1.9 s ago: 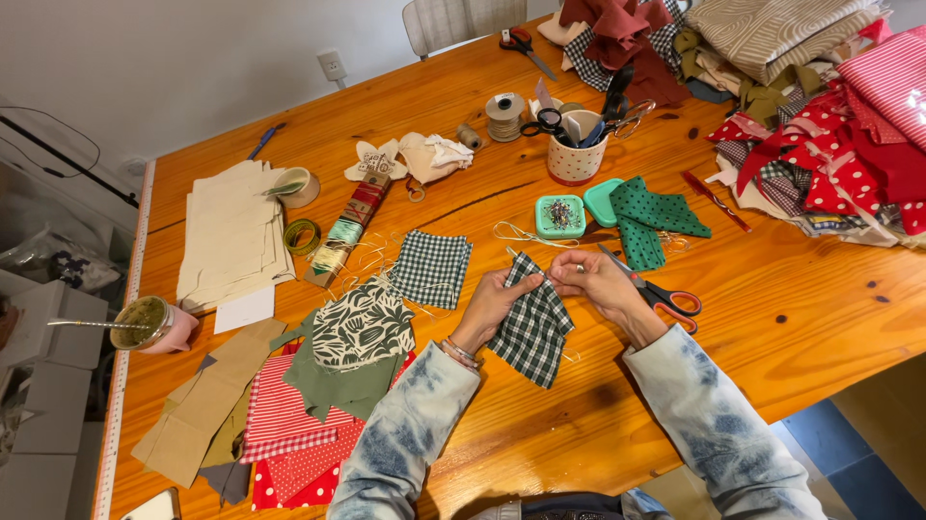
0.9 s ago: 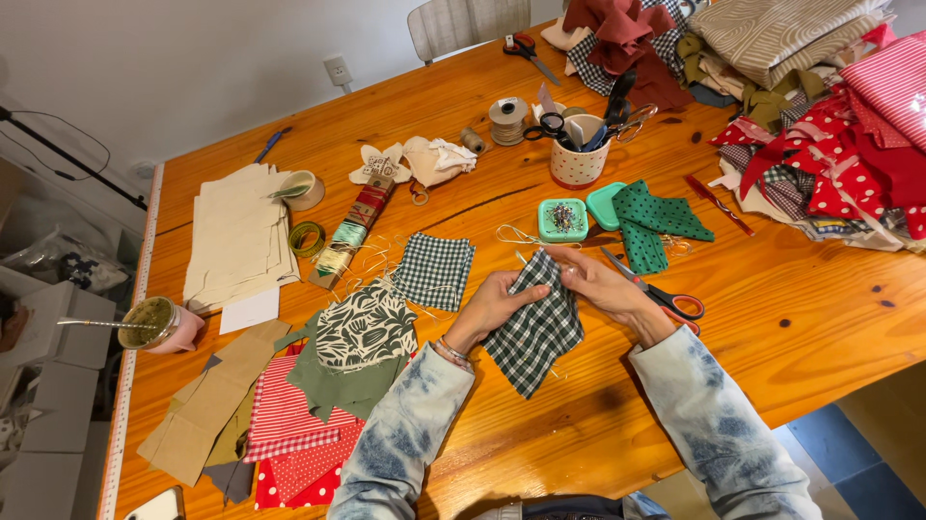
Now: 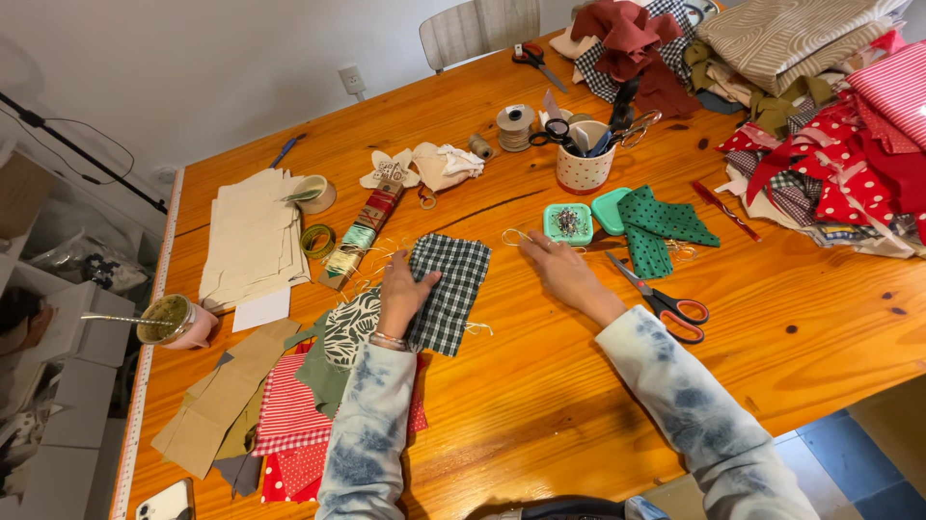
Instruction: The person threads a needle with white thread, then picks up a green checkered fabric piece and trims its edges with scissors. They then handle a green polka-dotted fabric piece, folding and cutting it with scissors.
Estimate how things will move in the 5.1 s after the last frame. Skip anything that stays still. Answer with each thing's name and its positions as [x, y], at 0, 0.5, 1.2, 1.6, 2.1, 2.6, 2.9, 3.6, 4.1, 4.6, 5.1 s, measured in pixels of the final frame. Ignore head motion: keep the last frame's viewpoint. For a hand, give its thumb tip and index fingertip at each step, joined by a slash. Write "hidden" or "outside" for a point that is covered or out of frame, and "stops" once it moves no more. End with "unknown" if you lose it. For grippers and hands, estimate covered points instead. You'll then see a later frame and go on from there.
green polka-dotted fabric piece: [658, 227] [681, 214] [640, 215] [630, 214] [554, 329] [575, 337] [571, 338] [576, 336] [572, 332] [591, 330] [597, 327]
large scissors with black and orange handles: [658, 300] [658, 300] [658, 300] [658, 300] [658, 300] [658, 300] [658, 300] [658, 300] [658, 300] [663, 284] [705, 252]
white string lengths: [517, 238] [569, 289] [546, 270] stops
left hand: [438, 271]/[403, 252] [545, 288]/[544, 269] [577, 243]/[548, 207] [581, 255]/[587, 259] [579, 290]/[577, 312] [547, 338]/[558, 325] [568, 312]/[570, 311] [551, 312]/[546, 308] [507, 319]/[498, 312] [561, 305]/[545, 277] [611, 306]/[591, 299]
right hand: [537, 263]/[518, 244] [620, 225]/[622, 214] [643, 177]/[645, 169] [686, 165]/[679, 153] [575, 322]/[543, 281] [620, 343]/[619, 332] [562, 316]/[543, 286] [565, 297]/[557, 274] [612, 288]/[610, 267] [673, 315]/[682, 299] [701, 295]/[705, 290]

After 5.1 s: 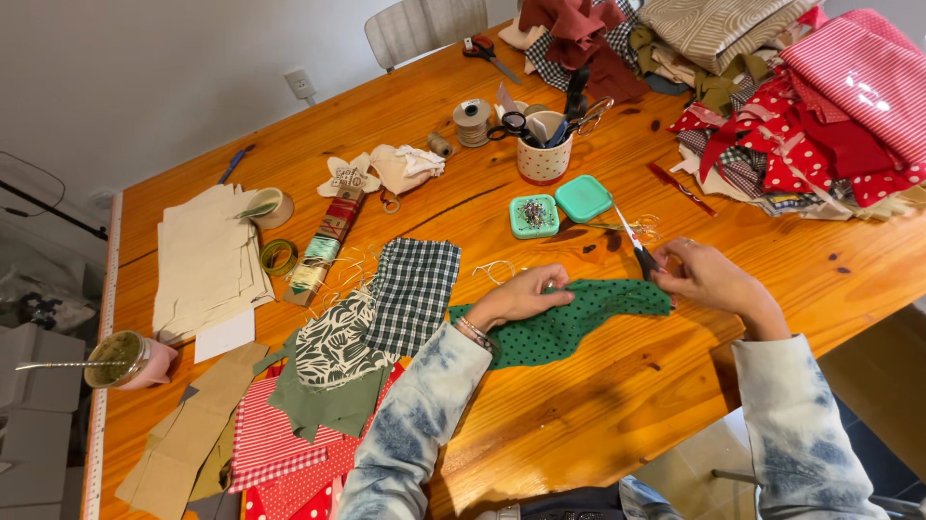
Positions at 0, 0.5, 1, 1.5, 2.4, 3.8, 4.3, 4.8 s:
green polka-dotted fabric piece: [561, 321] [537, 326] [488, 321] [455, 283] [438, 267] [466, 305] [470, 307] [470, 314]
large scissors with black and orange handles: [642, 254] [622, 260] [571, 304] [535, 259] [551, 299] [571, 385] [532, 403] [505, 422]
left hand: [575, 296]/[555, 291] [566, 302]/[551, 276] [435, 291]/[436, 273] [518, 302]/[539, 355] [494, 247]/[491, 243] [544, 338]/[532, 314] [545, 354]/[536, 330] [559, 363]/[544, 334]
right hand: [657, 275]/[661, 270] [594, 302]/[583, 272] [560, 339]/[553, 313] [518, 278]/[522, 267] [600, 276]/[539, 290] [614, 334]/[556, 374] [602, 344]/[565, 389] [578, 352]/[556, 387]

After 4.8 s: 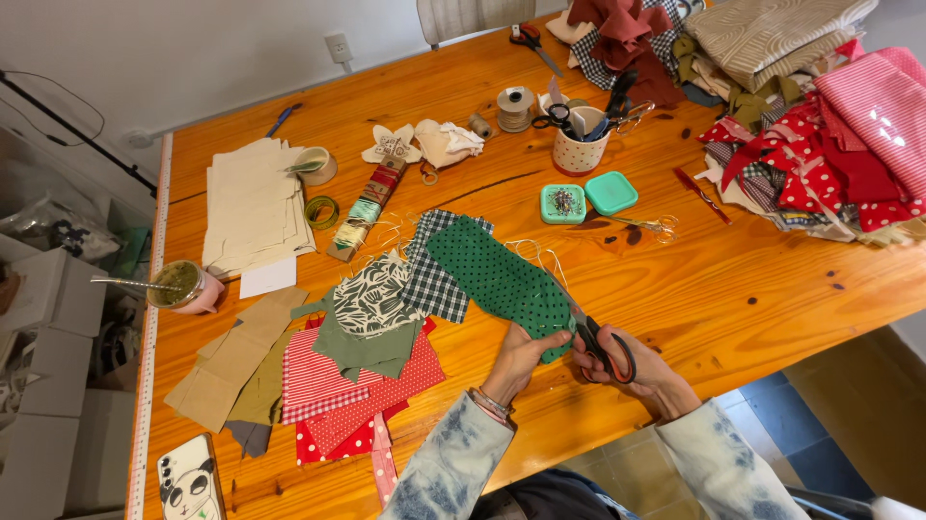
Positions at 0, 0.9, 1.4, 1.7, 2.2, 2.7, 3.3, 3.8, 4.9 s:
green polka-dotted fabric piece: [503, 282] [505, 285] [504, 290] [502, 295] [519, 293] [520, 292] [517, 285] [516, 291] [525, 300]
large scissors with black and orange handles: [587, 329] [576, 315] [570, 315] [566, 317] [576, 331] [572, 337] [562, 326] [560, 322] [565, 315]
left hand: [580, 333]/[568, 307] [548, 309]/[549, 311] [554, 320]/[561, 338] [547, 320]/[554, 329] [488, 301]/[525, 293] [510, 288]/[518, 289] [541, 288]/[541, 311] [540, 294]/[538, 317] [543, 311]/[546, 325]
right hand: [601, 322]/[575, 352] [607, 307]/[562, 341] [599, 303]/[558, 341] [590, 304]/[557, 341] [597, 332]/[567, 357] [594, 341]/[561, 362] [588, 328]/[542, 349] [586, 321]/[542, 348] [583, 306]/[547, 332]

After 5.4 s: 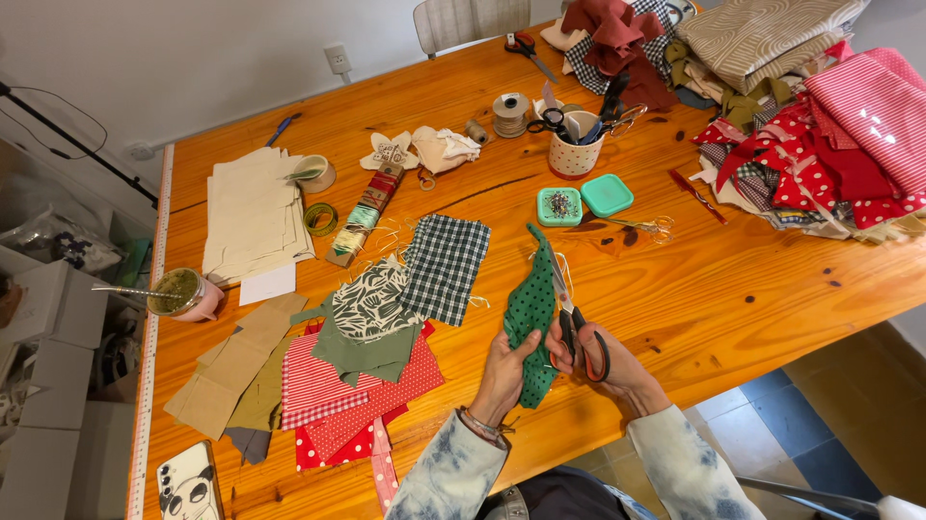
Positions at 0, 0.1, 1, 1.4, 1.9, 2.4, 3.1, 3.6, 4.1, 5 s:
green polka-dotted fabric piece: [531, 308] [535, 304] [529, 287] [527, 283] [526, 279] [533, 261] [538, 271] [517, 287] [507, 284] [517, 284]
large scissors with black and orange handles: [570, 316] [581, 322] [629, 363] [620, 356] [610, 332] [611, 295] [622, 254] [642, 274] [658, 287] [673, 283]
white string lengths: [560, 266] [560, 266] [560, 266] [560, 266] [560, 266] [560, 266] [560, 266] [560, 266] [560, 266] [574, 252]
left hand: [549, 329]/[551, 325] [566, 354]/[563, 334] [518, 257]/[524, 244] [513, 254]/[515, 233] [514, 251]/[519, 233] [525, 241]/[520, 225] [530, 243]/[534, 235] [499, 233]/[491, 220] [486, 238]/[480, 222] [494, 240]/[488, 226]
right hand: [586, 320]/[550, 336] [605, 341]/[555, 346] [637, 366]/[560, 354] [627, 360]/[554, 351] [632, 333]/[546, 334] [612, 294]/[540, 299] [616, 269]/[553, 275] [635, 293]/[650, 286] [659, 307]/[670, 305] [587, 273]/[589, 262]

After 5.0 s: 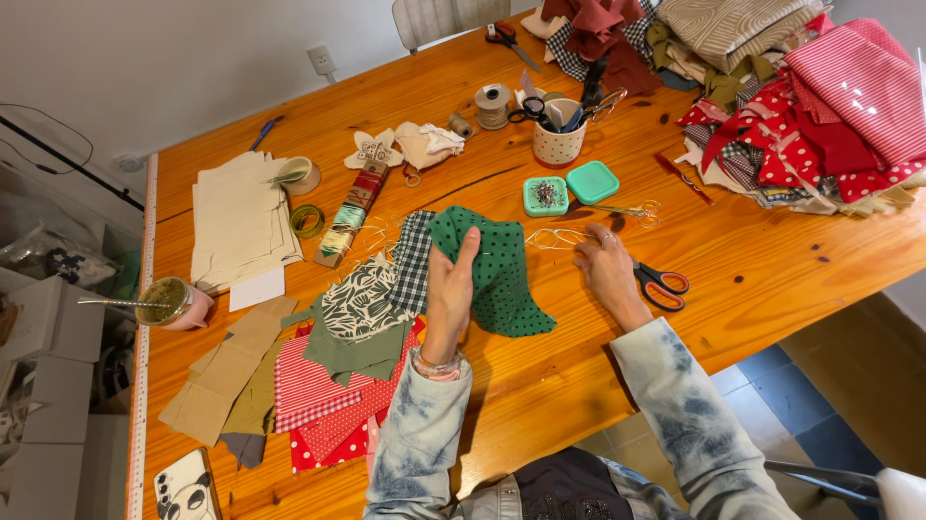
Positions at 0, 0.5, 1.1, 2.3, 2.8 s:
green polka-dotted fabric piece: [499, 272] [546, 296] [547, 302] [563, 303] [563, 303]
white string lengths: [557, 238] [562, 241] [545, 241] [574, 220] [576, 232]
left hand: [475, 229]/[469, 215] [457, 245]/[437, 240] [479, 260]/[480, 261] [543, 214]/[549, 205] [557, 208]/[563, 201]
right hand: [574, 260]/[576, 248] [603, 319]/[591, 307] [565, 247]/[564, 246] [597, 194]/[603, 185] [575, 211]/[573, 207]

